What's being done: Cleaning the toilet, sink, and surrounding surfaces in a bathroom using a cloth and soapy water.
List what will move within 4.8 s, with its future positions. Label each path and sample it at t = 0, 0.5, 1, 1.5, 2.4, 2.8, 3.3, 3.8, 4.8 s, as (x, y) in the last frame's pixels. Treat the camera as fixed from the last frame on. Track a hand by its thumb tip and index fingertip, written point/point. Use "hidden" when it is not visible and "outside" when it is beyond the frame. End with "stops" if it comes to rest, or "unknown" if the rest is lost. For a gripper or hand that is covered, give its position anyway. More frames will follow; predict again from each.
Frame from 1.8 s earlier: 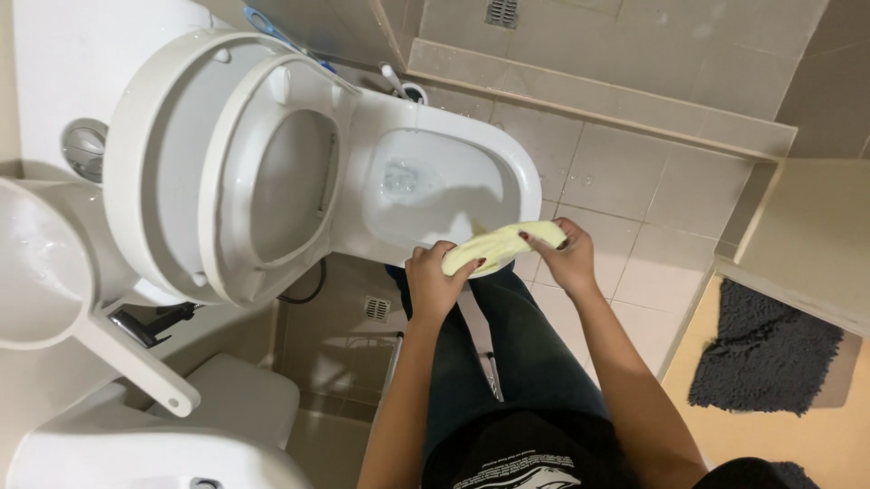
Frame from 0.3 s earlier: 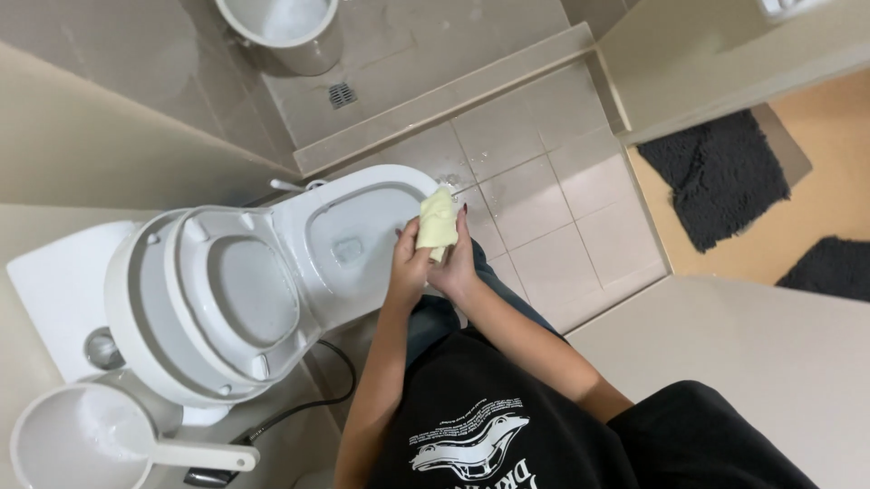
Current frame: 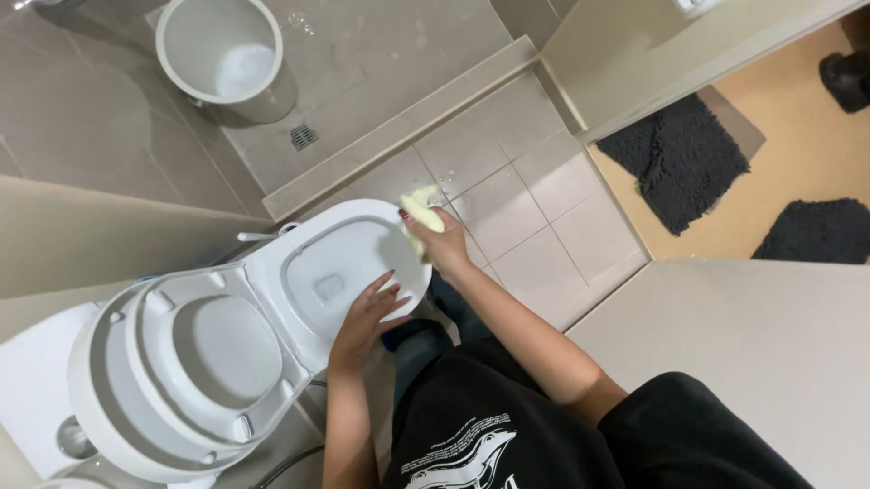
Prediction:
pale yellow cloth: (421, 217) (410, 262) (403, 245) (370, 263) (373, 220) (416, 193) (430, 208) (403, 221) (365, 202)
left hand: (390, 296)/(389, 272) (403, 246)/(419, 241) (387, 231)/(393, 227) (382, 250)/(381, 247) (371, 219)/(362, 212) (413, 198)/(406, 199) (442, 213)/(436, 207) (373, 262)/(370, 255) (335, 304)/(335, 296)
right hand: (412, 223)/(413, 216) (399, 272)/(409, 261) (397, 219)/(388, 222) (336, 248)/(339, 262) (377, 217)/(390, 205) (424, 190)/(427, 182) (434, 193)/(424, 198) (404, 205)/(412, 213) (347, 197)/(369, 188)

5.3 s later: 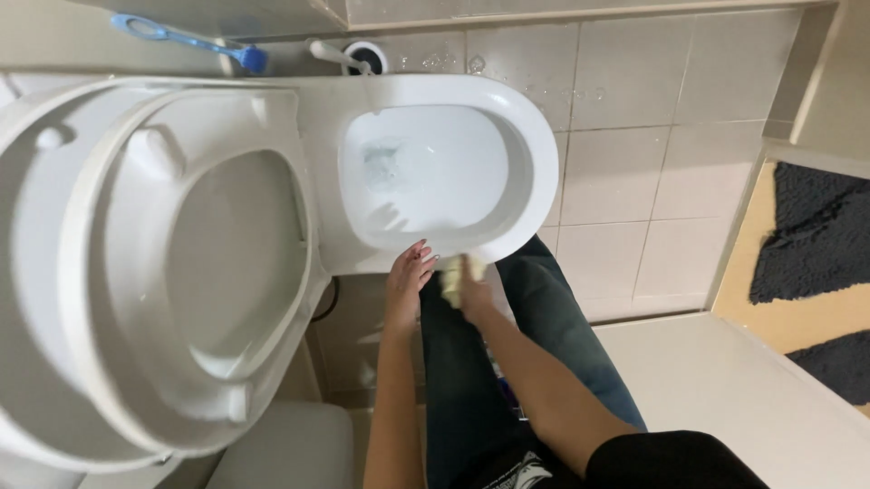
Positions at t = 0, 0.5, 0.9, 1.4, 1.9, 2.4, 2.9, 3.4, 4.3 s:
pale yellow cloth: (458, 278) (432, 336) (411, 448) outside outside outside outside outside outside
left hand: (415, 259)/(418, 246) (387, 355)/(354, 323) outside outside outside outside outside outside outside
right hand: (462, 271)/(469, 264) (400, 311)/(409, 304) (389, 392)/(389, 372) outside outside outside outside outside outside

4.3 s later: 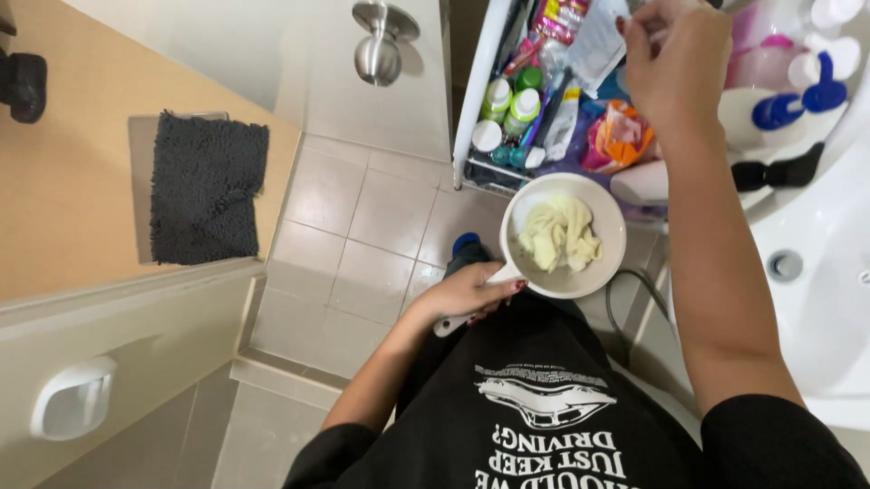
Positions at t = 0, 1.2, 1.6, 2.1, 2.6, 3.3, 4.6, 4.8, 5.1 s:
pale yellow cloth: (559, 232) (569, 202) (605, 246) (680, 301) outside outside outside outside outside
white plastic water dipper: (561, 238) (561, 208) (643, 249) (735, 319) (821, 336) outside outside outside outside
pale blue and white sachet: (598, 43) outside stops
left hand: (519, 287)/(523, 287) (527, 263)/(517, 276) (586, 284)/(564, 293) (679, 346)/(648, 344) (769, 368)/(743, 362) (821, 358)/(783, 366) (815, 346)/(782, 356) (813, 342)/(779, 352) (846, 345)/(799, 350)
right hand: (625, 29)/(628, 31) (586, 25)/(596, 17) (591, 269)/(598, 226) (664, 312)/(698, 279) outside outside outside outside outside

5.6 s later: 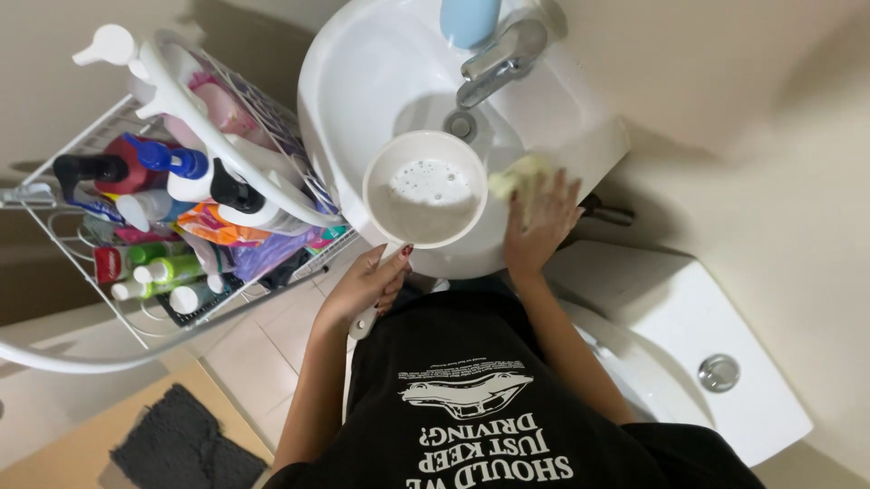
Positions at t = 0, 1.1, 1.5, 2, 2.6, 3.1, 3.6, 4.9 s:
pale yellow cloth: (522, 178) (441, 155) (506, 187) (484, 175) (440, 196) (356, 173) (301, 54) outside
white plastic water dipper: (424, 192) (390, 262) (396, 235) (402, 190) (431, 191) (457, 186) (437, 187) (432, 194)
left hand: (405, 251)/(404, 271) (402, 332)/(410, 344) (407, 302)/(416, 314) (413, 255)/(417, 260) (439, 249)/(435, 243) (463, 239)/(460, 238) (446, 232)/(453, 248) (443, 249)/(451, 259)
right hand: (520, 196)/(538, 177) (445, 178)/(439, 145) (460, 230)/(456, 227) (491, 161)/(472, 156) (419, 208)/(402, 184) (338, 193)/(314, 175) (292, 71)/(300, 49) (337, 15)/outside

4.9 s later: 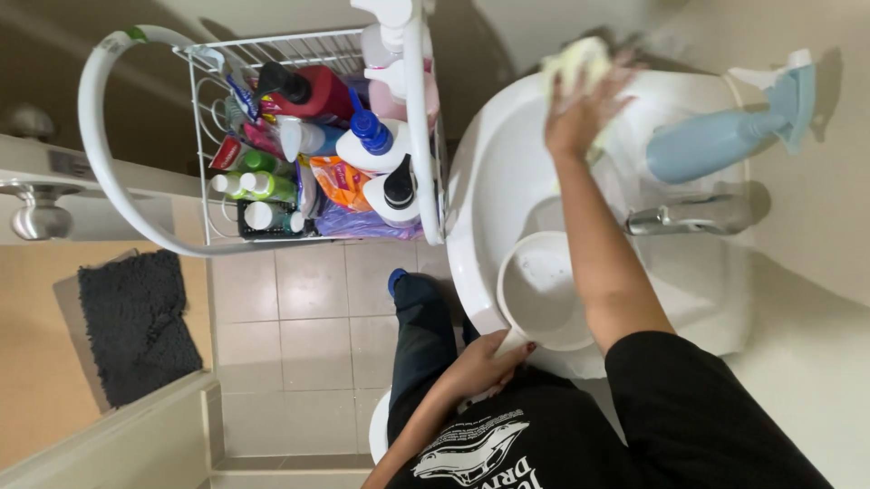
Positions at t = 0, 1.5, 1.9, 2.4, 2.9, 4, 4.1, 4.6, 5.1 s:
pale yellow cloth: (578, 71) (576, 148) (561, 220) (541, 239) (481, 257) (498, 283) (497, 266) (571, 274) (583, 131)
white plastic water dipper: (548, 292) (506, 325) (520, 339) (467, 343) (423, 344) (388, 336) (392, 338) (435, 316) (482, 320)
left hand: (529, 350)/(525, 357) (465, 384)/(468, 399) (471, 399)/(474, 411) (433, 414)/(440, 419) (395, 416)/(402, 430) (346, 400)/(347, 419) (347, 400)/(347, 418) (392, 384)/(394, 399) (437, 380)/(441, 393)
right hand: (560, 79)/(593, 56) (535, 167)/(567, 140) (521, 280)/(532, 233) (489, 204)/(506, 174) (486, 305)/(482, 256) (470, 333)/(499, 302) (455, 303)/(481, 273) (539, 303)/(563, 274) (551, 163)/(580, 139)

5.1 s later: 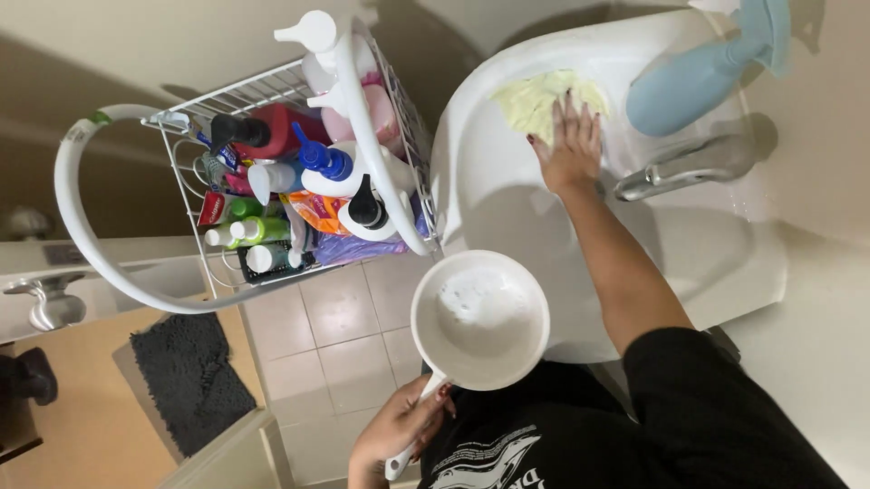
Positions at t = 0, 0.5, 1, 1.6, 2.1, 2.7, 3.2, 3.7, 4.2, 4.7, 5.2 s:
pale yellow cloth: (548, 103) (553, 101) (596, 259) (609, 231) (557, 291) (571, 323) (571, 323) (571, 323) (636, 293) (729, 249) outside
white plastic water dipper: (478, 322) (486, 305) (518, 272) (533, 234) (527, 223) (549, 234) (558, 239) (548, 260) (543, 263) (531, 253) (562, 270)
light blue spray bottle: (693, 82) (693, 82) (693, 82) (693, 82) (693, 82) (678, 78) (600, 82) (545, 160) (562, 175) stops
left hand: (443, 394)/(451, 405) (447, 375)/(454, 388) (481, 337)/(484, 359) (502, 302)/(505, 322) (506, 283)/(509, 302) (534, 285)/(534, 303) (549, 294)/(546, 303) (535, 323)/(533, 326) (523, 327)/(517, 332) (507, 316)/(506, 331) (533, 325)/(526, 341)
right hand: (525, 144)/(551, 111) (505, 160)/(513, 125) (531, 283)/(532, 233) (558, 283)/(552, 256) (581, 320)/(568, 312) (714, 40)/(755, 16) (615, 51)/(629, 24) (554, 167)/(559, 123) (590, 304)/(588, 285) (543, 307)/(544, 286) (869, 194)/outside

